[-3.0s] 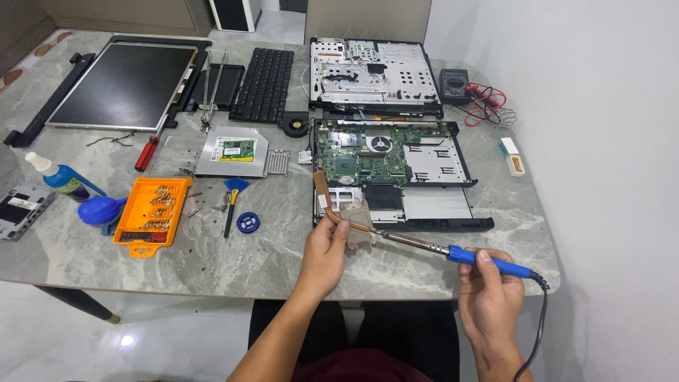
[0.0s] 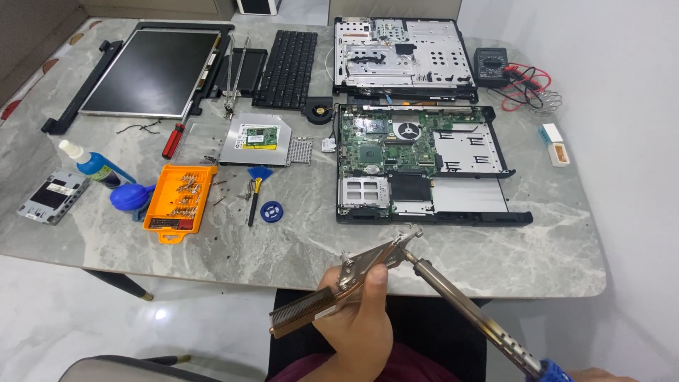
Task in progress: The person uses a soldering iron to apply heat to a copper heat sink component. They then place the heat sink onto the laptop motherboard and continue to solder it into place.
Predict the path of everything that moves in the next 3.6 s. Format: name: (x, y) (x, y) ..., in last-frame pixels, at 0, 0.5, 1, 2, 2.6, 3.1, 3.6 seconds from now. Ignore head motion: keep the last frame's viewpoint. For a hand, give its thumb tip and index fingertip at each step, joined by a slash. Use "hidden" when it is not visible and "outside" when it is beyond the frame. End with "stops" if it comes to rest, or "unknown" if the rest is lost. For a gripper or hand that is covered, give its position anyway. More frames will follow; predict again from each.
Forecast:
blue-handled soldering iron: hidden hidden (591, 301) (514, 247) (517, 245) (506, 232) (517, 228)
copper heat sink with metal plate: (352, 284) (355, 278) (353, 245) (313, 234) (313, 225) stops
left hand: (377, 269)/(369, 283) (374, 262)/(372, 262) (368, 237)/(360, 243) (318, 231)/(300, 197) (290, 207)/(279, 183) (202, 194)/(204, 190) (255, 189)/(259, 184)

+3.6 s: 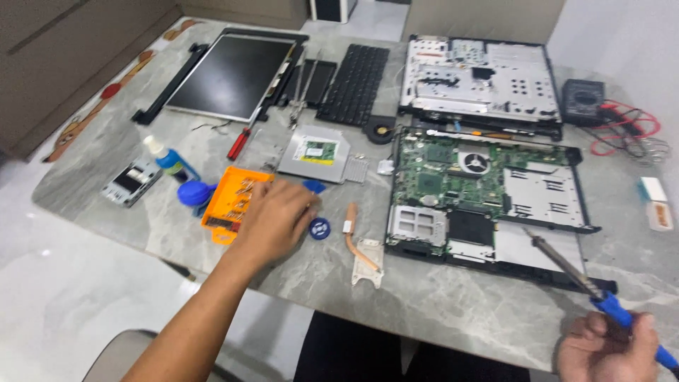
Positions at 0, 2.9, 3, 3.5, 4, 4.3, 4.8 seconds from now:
blue-handled soldering iron: (602, 299) hidden (592, 302) (588, 307) (578, 305) (496, 304) (461, 300)
left hand: (314, 209)/(317, 204) (342, 214)/(339, 201) (357, 233)/(354, 212) (360, 255)/(373, 235) (368, 267)/(376, 235) (371, 264)/(374, 233) (365, 268)/(366, 245)

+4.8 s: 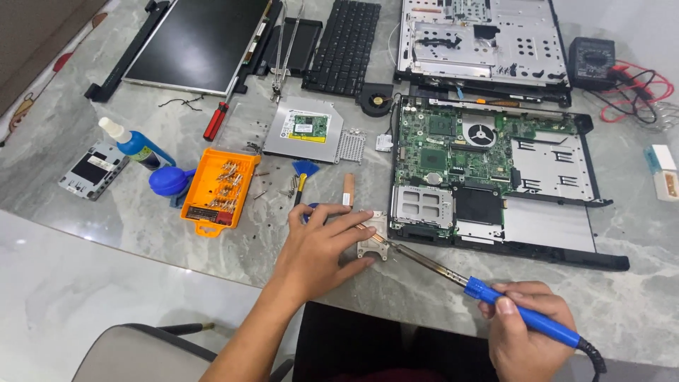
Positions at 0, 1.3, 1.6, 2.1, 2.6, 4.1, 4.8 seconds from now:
right hand: (500, 296)/(510, 300) (503, 283)/(510, 292) (501, 286)/(509, 294) (500, 287)/(509, 294) (504, 287)/(511, 293) stops

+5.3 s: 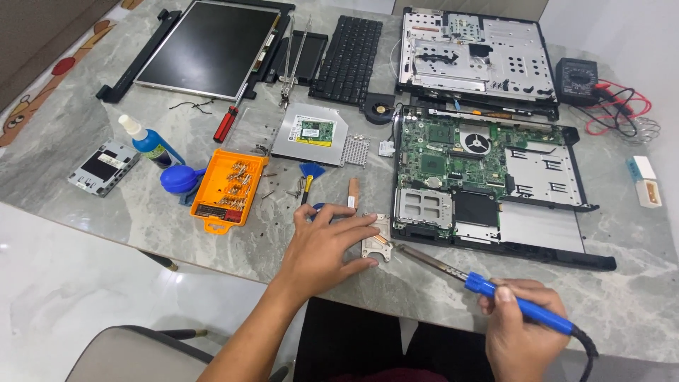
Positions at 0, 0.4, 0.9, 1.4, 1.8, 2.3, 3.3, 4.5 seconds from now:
blue-handled soldering iron: (475, 282) (467, 298) (460, 303) (459, 305) stops
right hand: (502, 286)/(508, 294) (488, 312)/(498, 315) (478, 316)/(489, 320) (477, 317)/(487, 322) (476, 317)/(489, 324) (473, 323)/(487, 330) stops

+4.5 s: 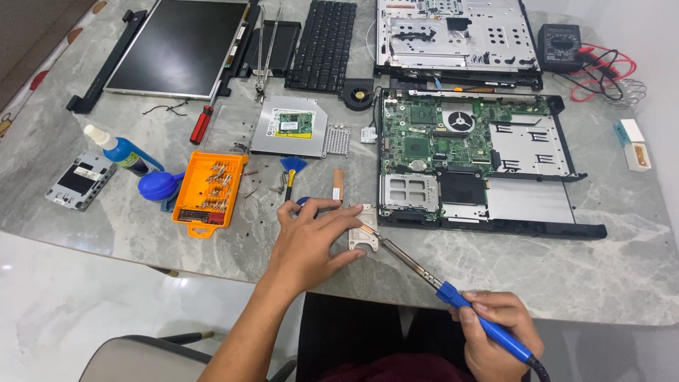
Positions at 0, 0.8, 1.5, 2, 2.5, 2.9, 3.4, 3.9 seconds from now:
blue-handled soldering iron: (447, 294) (464, 290) (556, 280) (648, 233) (637, 240) (646, 248) (640, 244) (641, 237)
copper heat sink with metal plate: (355, 221) (355, 221) (355, 221) (355, 221) (344, 244) (358, 228) (476, 165) (468, 177)
left hand: (362, 255)/(361, 226) (362, 256)/(361, 213) (371, 247)/(367, 211) (379, 259)/(374, 214) (363, 275)/(374, 225) (387, 258)/(393, 196) (493, 150)/(479, 136) (476, 153)/(462, 135)
right hand: (461, 306)/(474, 309) (484, 304)/(493, 308) (590, 297)/(594, 307) outside/(670, 255) outside/(664, 254) outside/(672, 256) outside/(668, 252) outside/(667, 248)

